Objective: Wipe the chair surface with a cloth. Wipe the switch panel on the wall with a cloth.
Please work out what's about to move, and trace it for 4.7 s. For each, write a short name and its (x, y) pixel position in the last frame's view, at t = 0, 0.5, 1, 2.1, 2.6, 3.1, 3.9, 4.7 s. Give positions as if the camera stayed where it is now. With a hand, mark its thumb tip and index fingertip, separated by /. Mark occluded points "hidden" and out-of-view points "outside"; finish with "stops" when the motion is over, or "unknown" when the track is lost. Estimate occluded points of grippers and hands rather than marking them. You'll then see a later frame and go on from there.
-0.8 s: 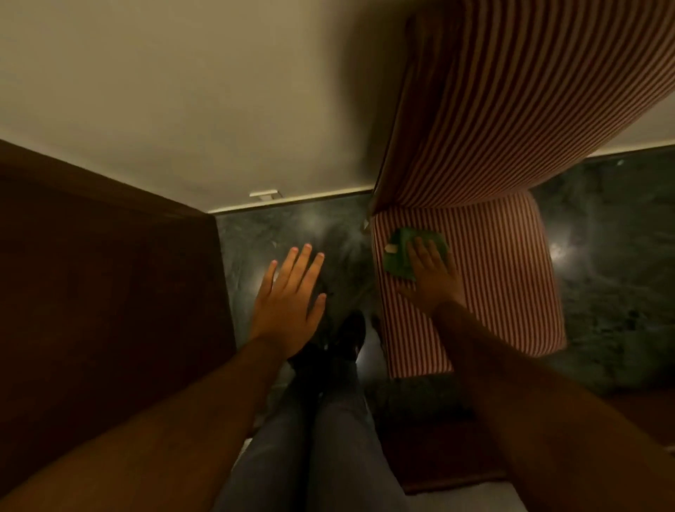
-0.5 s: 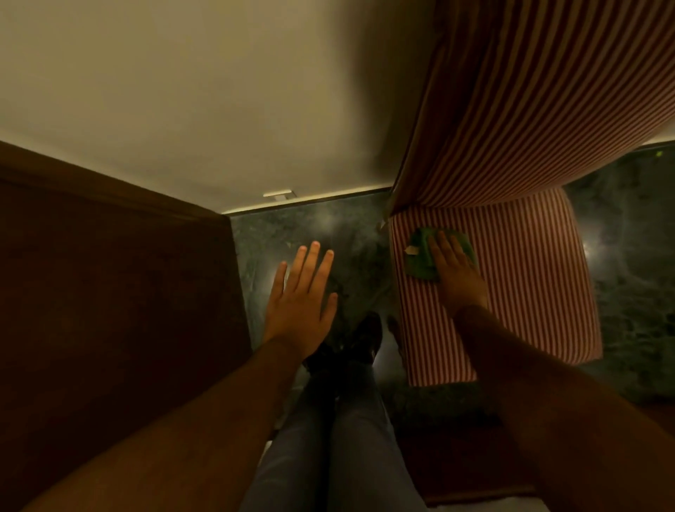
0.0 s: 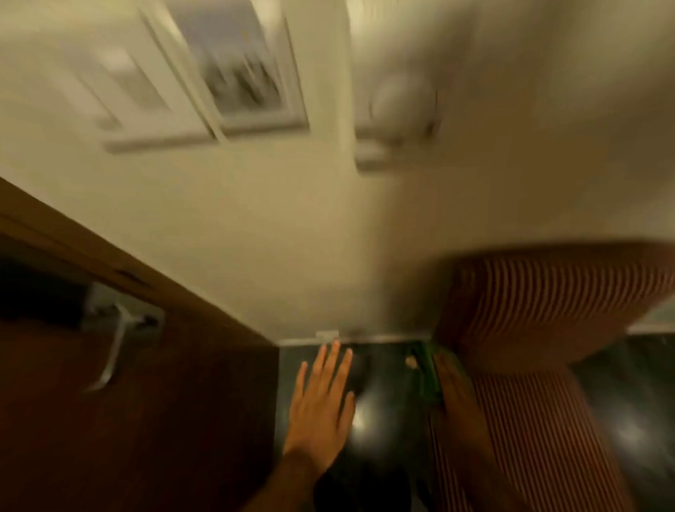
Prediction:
green folded cloth: (430, 372) (344, 220) (279, 179) (290, 170) (293, 171) (293, 170) (227, 178) (275, 158)
left hand: (347, 393)/(343, 351) (230, 189)/(175, 92) unknown
right hand: (428, 382)/(437, 352) (357, 260)/(341, 165) (309, 236)/(256, 142) (302, 191)/(276, 127) (289, 187)/(283, 132) (283, 194)/(288, 131) (225, 200)/(208, 143) (265, 181)/(271, 114)

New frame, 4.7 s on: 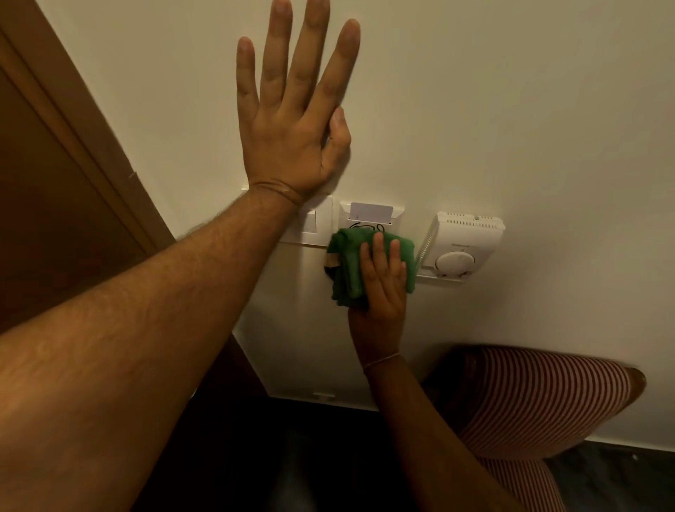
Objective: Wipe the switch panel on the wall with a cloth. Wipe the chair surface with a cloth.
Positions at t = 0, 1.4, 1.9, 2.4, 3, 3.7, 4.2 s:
green folded cloth: (368, 265) (325, 260) (323, 247) (327, 251) (335, 254) (381, 289) (448, 483)
left hand: (318, 94)/(309, 22) (324, 100)/(315, 31) (325, 96)/(316, 31) (333, 99)/(326, 34) (334, 103)/(328, 30) (335, 103)/(332, 26) (381, 417)/(381, 373)
right hand: (354, 275)/(376, 243) (320, 271)/(320, 240) (311, 257)/(310, 230) (323, 261)/(317, 236) (323, 266)/(322, 238) (366, 304)/(374, 271) outside/(440, 469)

